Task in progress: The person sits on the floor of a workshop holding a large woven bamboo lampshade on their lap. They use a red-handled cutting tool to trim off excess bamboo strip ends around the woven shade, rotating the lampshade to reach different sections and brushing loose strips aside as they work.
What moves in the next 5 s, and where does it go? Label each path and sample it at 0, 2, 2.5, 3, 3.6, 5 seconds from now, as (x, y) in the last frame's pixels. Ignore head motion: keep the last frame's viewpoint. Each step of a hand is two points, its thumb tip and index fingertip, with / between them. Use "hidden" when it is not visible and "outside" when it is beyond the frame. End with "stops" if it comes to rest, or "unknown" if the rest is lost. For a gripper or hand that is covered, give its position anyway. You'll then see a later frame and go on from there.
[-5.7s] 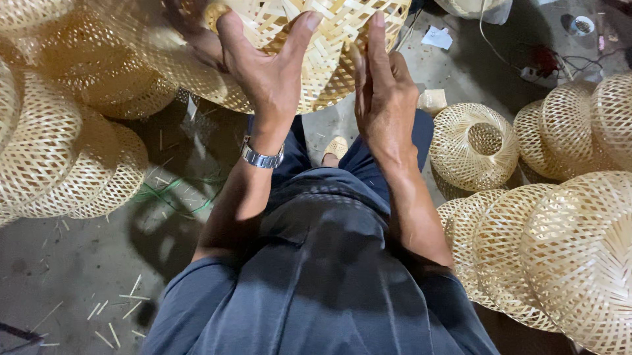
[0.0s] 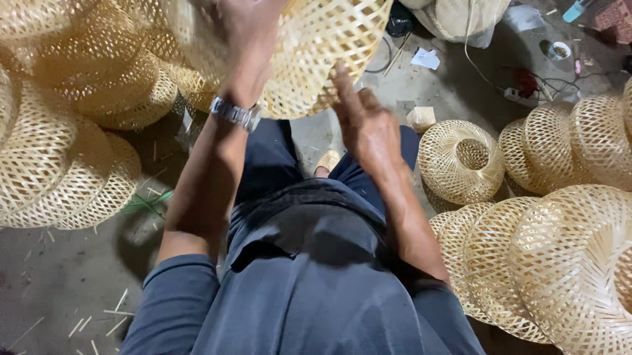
large woven bamboo lampshade: (281, 44) (300, 50) (302, 53) (271, 59) (262, 77) (270, 59)
red-handled cutting tool: hidden (367, 99) hidden hidden (372, 114) (386, 95)
right hand: (338, 107)/(343, 67) (352, 100)/(396, 61) (350, 100)/(369, 57) (338, 94)/(364, 62) (352, 105)/(378, 77) (371, 93)/(421, 53)

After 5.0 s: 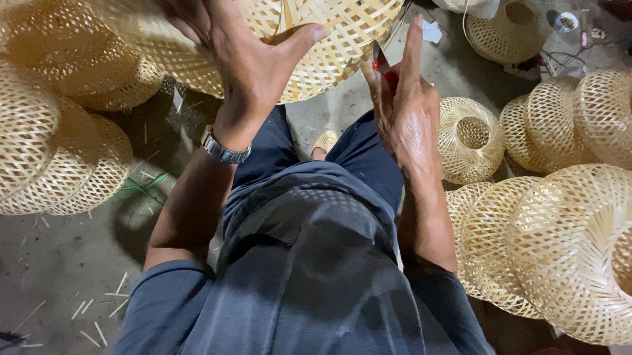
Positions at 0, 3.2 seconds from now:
large woven bamboo lampshade: (262, 35) (306, 12)
red-handled cutting tool: (386, 73) (381, 86)
left hand: (315, 38)/outside outside
right hand: (370, 71)/(424, 26) (374, 78)/(381, 51)

